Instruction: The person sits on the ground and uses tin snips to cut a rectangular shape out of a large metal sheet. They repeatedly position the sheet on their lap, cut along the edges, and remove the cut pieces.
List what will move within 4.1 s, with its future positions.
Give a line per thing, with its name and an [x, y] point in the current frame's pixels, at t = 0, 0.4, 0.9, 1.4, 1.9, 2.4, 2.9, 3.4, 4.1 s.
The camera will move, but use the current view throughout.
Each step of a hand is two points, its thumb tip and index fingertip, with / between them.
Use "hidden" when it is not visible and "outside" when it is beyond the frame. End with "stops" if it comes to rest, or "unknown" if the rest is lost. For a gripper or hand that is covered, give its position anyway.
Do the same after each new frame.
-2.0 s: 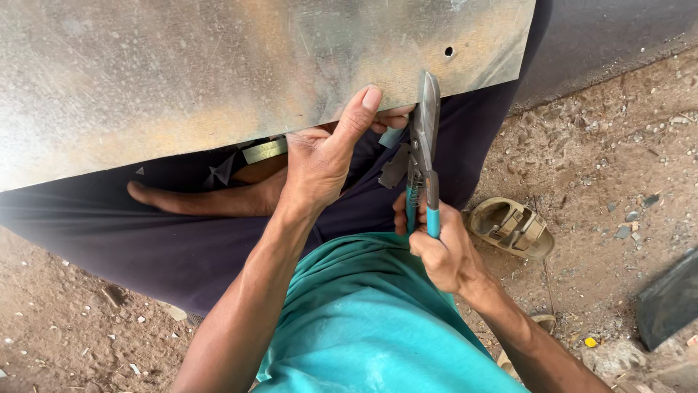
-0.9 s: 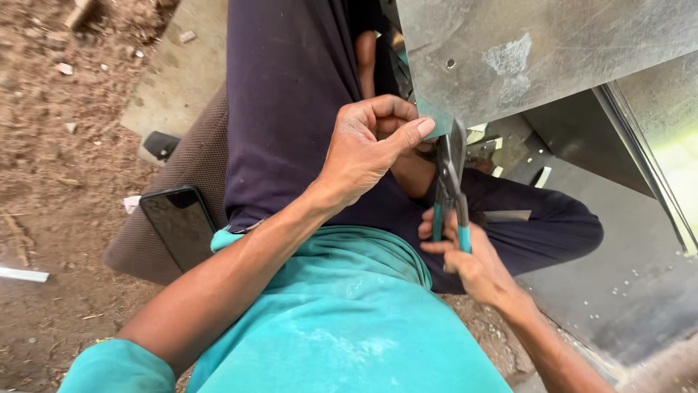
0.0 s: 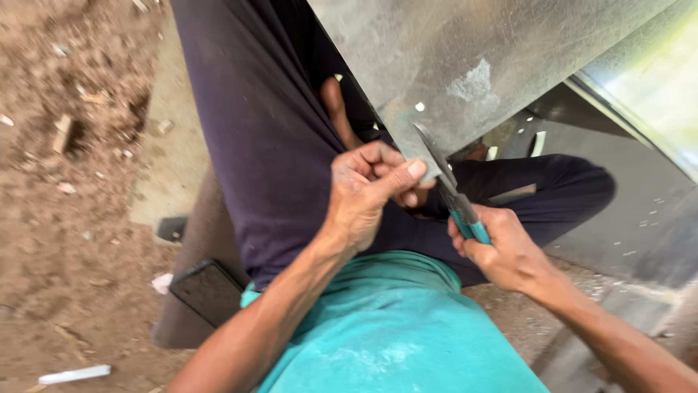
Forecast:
large galvanized metal sheet: [469, 60] [446, 59] [470, 32] outside outside outside outside [386, 14] [517, 75]
tin snips with teal handles: [450, 191] [446, 182] [471, 220] [513, 188] [486, 193] [412, 130] [413, 115] [473, 202] [507, 222]
rectangular metal offcut: hidden [415, 151] [393, 132] hidden hidden hidden hidden hidden hidden
left hand: [417, 166]/[411, 170] [424, 179]/[414, 183] [359, 119]/[359, 109] [454, 157]/[442, 119] [413, 145]/[391, 177] [250, 135]/[265, 113] [241, 122]/[254, 102] [433, 139]/[422, 140] [559, 168]/[553, 165]
right hand: [467, 241]/[457, 232] [467, 224]/[465, 219] [480, 262]/[475, 259] [517, 244]/[504, 239] [502, 240]/[488, 229] [458, 188]/[427, 164] [449, 158]/[457, 149] [464, 263]/[437, 233] [476, 268]/[469, 222]

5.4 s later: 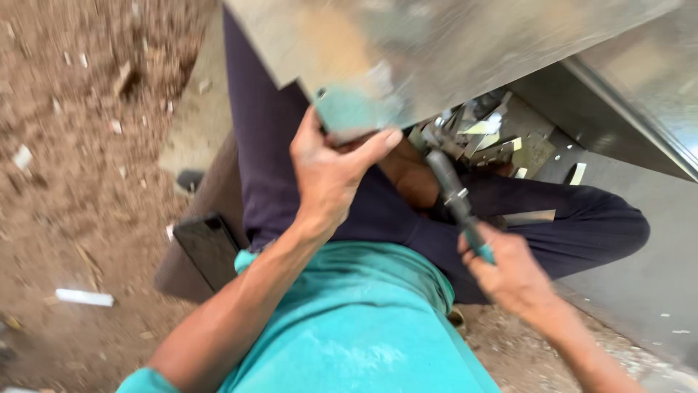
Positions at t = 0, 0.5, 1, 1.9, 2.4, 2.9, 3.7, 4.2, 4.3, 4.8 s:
large galvanized metal sheet: [425, 49] [412, 51] [401, 62] [390, 72] [405, 74] [414, 82] [442, 92] [421, 88] [414, 80] [480, 21]
tin snips with teal handles: [458, 205] [480, 160] [467, 157] [422, 173] [470, 169] [448, 186] [414, 202] [406, 192] [406, 190] [418, 292]
left hand: [385, 138]/[358, 109] [381, 169]/[390, 143] [368, 115]/[382, 109] [395, 121]/[393, 113] [383, 122]/[387, 115] [393, 125]/[395, 121] [365, 140]/[369, 127] [352, 138]/[356, 123] [338, 121]/[345, 108] [396, 94]/[390, 114]
right hand: [472, 262]/[466, 254] [507, 224]/[483, 198] [501, 215]/[477, 192] [409, 238]/[403, 230] [495, 223]/[480, 207] [444, 255]/[431, 230] [416, 260]/[404, 239] [412, 247]/[405, 241] [417, 250]/[410, 243] [426, 328]/[442, 309]

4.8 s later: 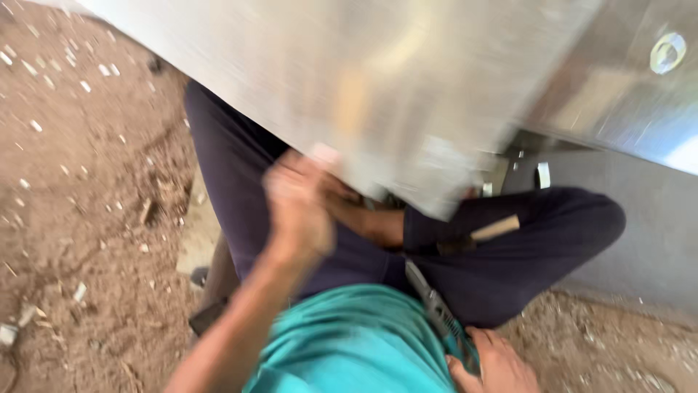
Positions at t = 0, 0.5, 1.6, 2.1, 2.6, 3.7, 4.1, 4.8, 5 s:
large galvanized metal sheet: [382, 82] [585, 26] [462, 93] [450, 82] [463, 99] [467, 139] [467, 141] [489, 161] [483, 151]
tin snips with teal handles: [442, 314] hidden [499, 324] [499, 324] [499, 324] [499, 324] [499, 324] [438, 308] [455, 317]
small dark notched metal template: hidden hidden hidden hidden hidden [655, 278] [537, 220] [564, 256] [564, 256]
left hand: [332, 151]/[335, 167] [495, 118]/[511, 100] [437, 216]/[442, 235] [489, 222]/[540, 175] [510, 186]/[590, 195] [520, 201]/[599, 200] [524, 206]/[597, 198] [550, 197]/[544, 198] [454, 194]/[453, 190]
right hand: [457, 348]/[468, 325] [371, 183]/[360, 178] [679, 365]/[679, 361] [504, 267]/[505, 240] [499, 269]/[501, 266] [668, 288]/[664, 270] [583, 246]/[590, 245] [461, 354]/[471, 330] [467, 357]/[470, 345]

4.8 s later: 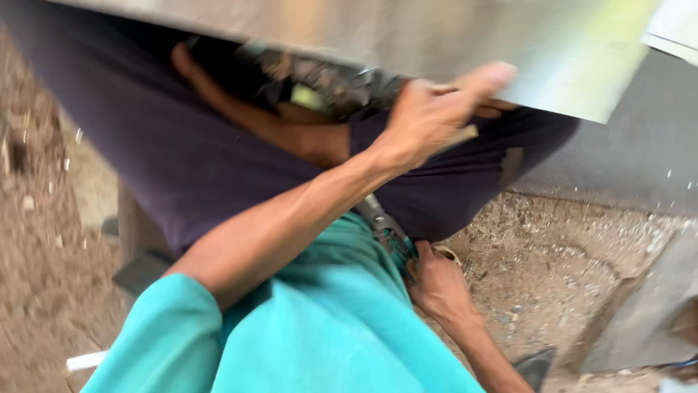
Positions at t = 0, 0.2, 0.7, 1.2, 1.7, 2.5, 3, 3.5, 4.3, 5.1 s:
large galvanized metal sheet: [425, 44] [401, 26] [231, 33] [228, 30] outside [306, 17] [283, 7] [251, 1] outside outside
tin snips with teal handles: [387, 231] [404, 240] [366, 134] [365, 119] [430, 175] [420, 183] [436, 148] [487, 121] [448, 140] [446, 131]
left hand: [495, 83]/[493, 88] [362, 93]/[368, 88] [245, 116]/[256, 116] [223, 104]/[234, 95] [357, 71]/[364, 71] [418, 102]/[421, 95] [409, 113]/[417, 105] [403, 139]/[403, 124] [484, 59]/[479, 62] [488, 59]/[483, 59]
right hand: [410, 275]/[421, 251] [416, 277]/[420, 266] [417, 206]/[387, 175] [416, 172]/[404, 163] [406, 245]/[386, 203] [396, 227]/[389, 211] [397, 205]/[389, 191] [470, 193]/[471, 183] [389, 194]/[386, 154] [396, 181]/[388, 164]

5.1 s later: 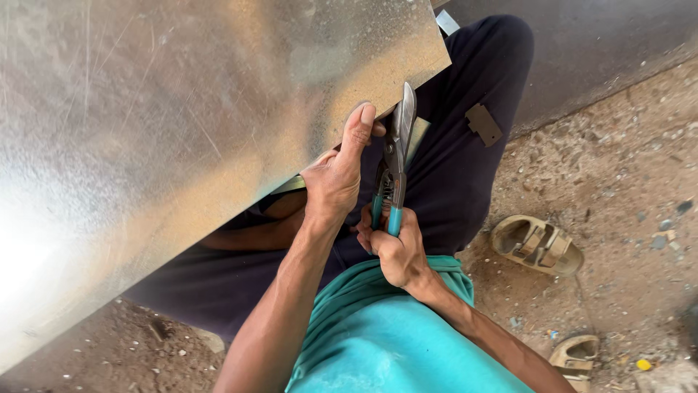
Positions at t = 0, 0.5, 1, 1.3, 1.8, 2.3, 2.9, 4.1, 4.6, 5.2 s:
large galvanized metal sheet: [185, 120] [138, 220] [144, 214] [151, 214] [155, 212] [114, 235] [119, 221] [120, 202] [114, 211] [116, 201]
tin snips with teal handles: [395, 164] [410, 220] [310, 202] [310, 201] [315, 202] [354, 217] [332, 204] [317, 194] [358, 183] [304, 198]
narrow metal offcut strip: hidden hidden hidden hidden [221, 267] [259, 275] stops
left hand: [369, 119]/[374, 109] [210, 250]/[214, 242] [210, 262]/[185, 238] [214, 259]/[191, 235] [220, 277]/[211, 248] [229, 225]/[241, 213] [227, 197]/[236, 179] [244, 178]/[252, 164] [237, 187]/[253, 169] [262, 165]/[267, 150]
right hand: [377, 237]/[363, 228] [444, 254]/[424, 241] [351, 229]/[335, 212] [349, 219]/[345, 208] [365, 216]/[360, 207] [382, 285]/[361, 266] [346, 272]/[334, 260] [318, 258]/[316, 252] [403, 237]/[392, 225] [302, 283]/[295, 267]

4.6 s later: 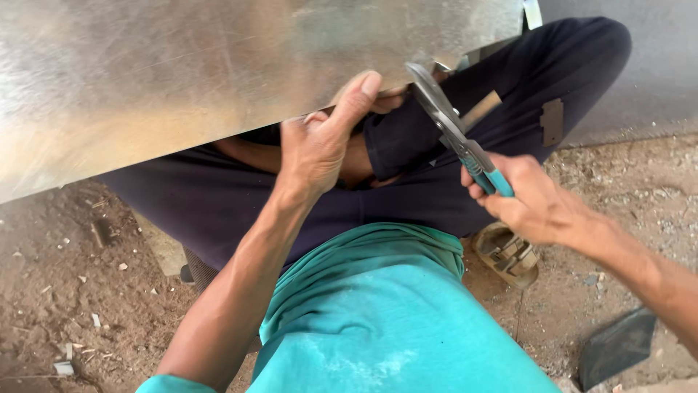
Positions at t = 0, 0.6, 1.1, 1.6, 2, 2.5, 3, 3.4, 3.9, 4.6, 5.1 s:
large galvanized metal sheet: [218, 71] [216, 61] [210, 68] [232, 74] [227, 83] [230, 87] [222, 78] [223, 98] [225, 109] [224, 138] [237, 128]
tin snips with teal handles: [458, 136] [409, 133] [467, 181] [476, 199] [462, 206] [511, 190] [513, 204] [437, 183] [434, 165] [422, 172] [474, 128]
left hand: [374, 90]/[378, 79] [398, 76]/[392, 64] [456, 63]/[445, 72] [426, 161]/[405, 106] [445, 102]/[440, 97] [384, 166]/[364, 95] [410, 166]/[406, 110] [262, 154]/[263, 140] [300, 140]/[312, 119] [372, 115]/[375, 100] [386, 102]/[390, 85]
right hand: [494, 205]/[479, 190] [380, 224]/[372, 206] [468, 238]/[466, 232] [473, 255]/[469, 249] [477, 251]/[465, 249] [478, 239]/[469, 235] [473, 249]/[468, 243] [462, 236]/[442, 218] [477, 227]/[445, 203] [428, 258]/[404, 228] [501, 182]/[503, 180]

